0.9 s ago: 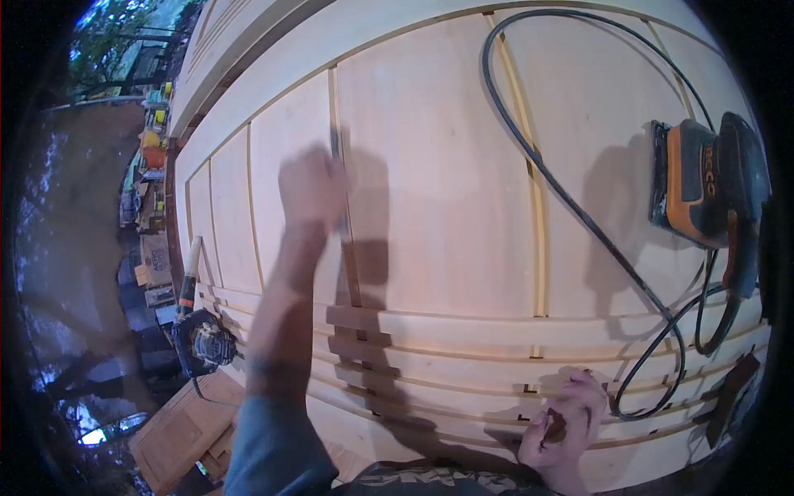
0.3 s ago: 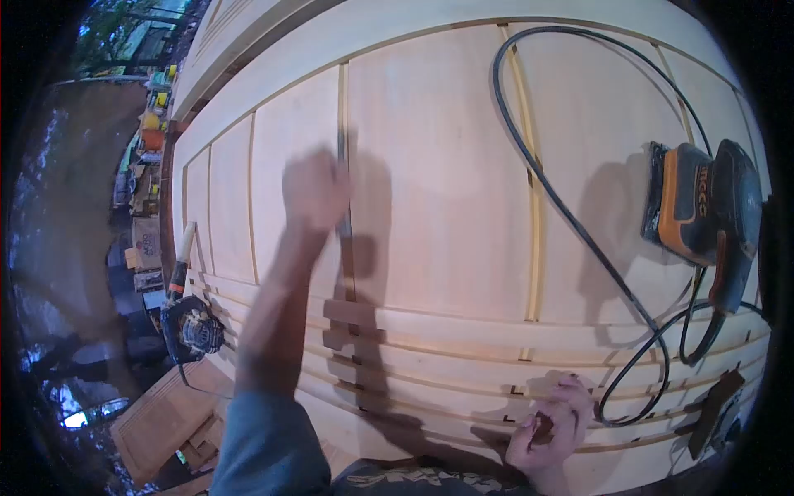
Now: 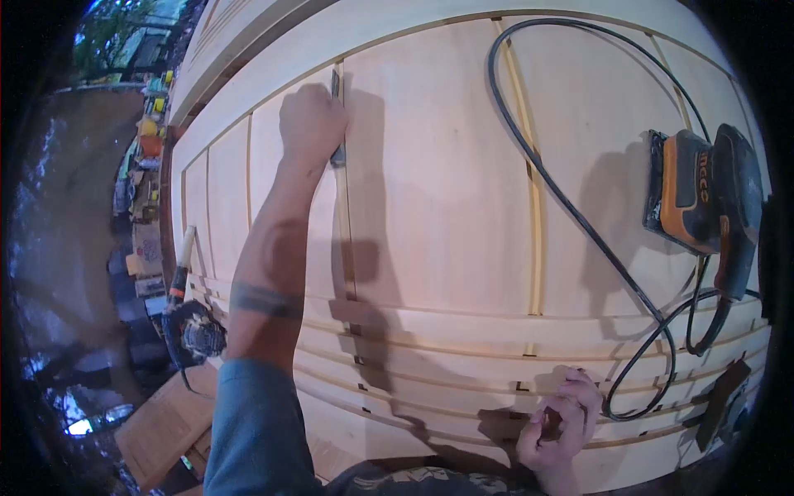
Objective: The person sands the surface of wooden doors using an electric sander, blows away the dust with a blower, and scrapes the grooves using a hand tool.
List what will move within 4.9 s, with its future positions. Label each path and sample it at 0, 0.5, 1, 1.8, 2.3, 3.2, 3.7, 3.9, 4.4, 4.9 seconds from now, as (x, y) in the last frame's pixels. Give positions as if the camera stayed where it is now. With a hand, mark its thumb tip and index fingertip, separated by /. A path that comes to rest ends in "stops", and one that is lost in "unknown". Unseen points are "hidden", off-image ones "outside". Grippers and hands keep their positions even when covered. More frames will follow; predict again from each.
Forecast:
flat dark grey scraping tool: (337, 119) (341, 192) (342, 203) (342, 222) (313, 144) (334, 137) (335, 104) (337, 186) (333, 125) (338, 227)
left hand: (338, 114)/(326, 131) (334, 156)/(327, 167) (336, 166)/(328, 178) (338, 188)/(329, 207) (317, 124)/(304, 128) (333, 97)/(324, 111) (331, 77)/(325, 87) (331, 119)/(325, 132) (332, 96)/(326, 107) (343, 224)/(327, 238)

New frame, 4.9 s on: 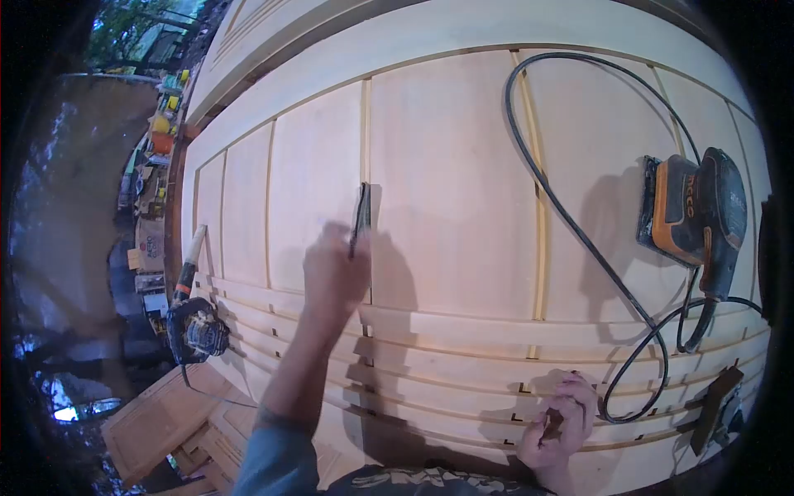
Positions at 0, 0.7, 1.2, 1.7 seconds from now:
flat dark grey scraping tool: (361, 233) (362, 224) (357, 236) (352, 248)
left hand: (367, 230)/(350, 242) (350, 238)/(347, 251) unknown

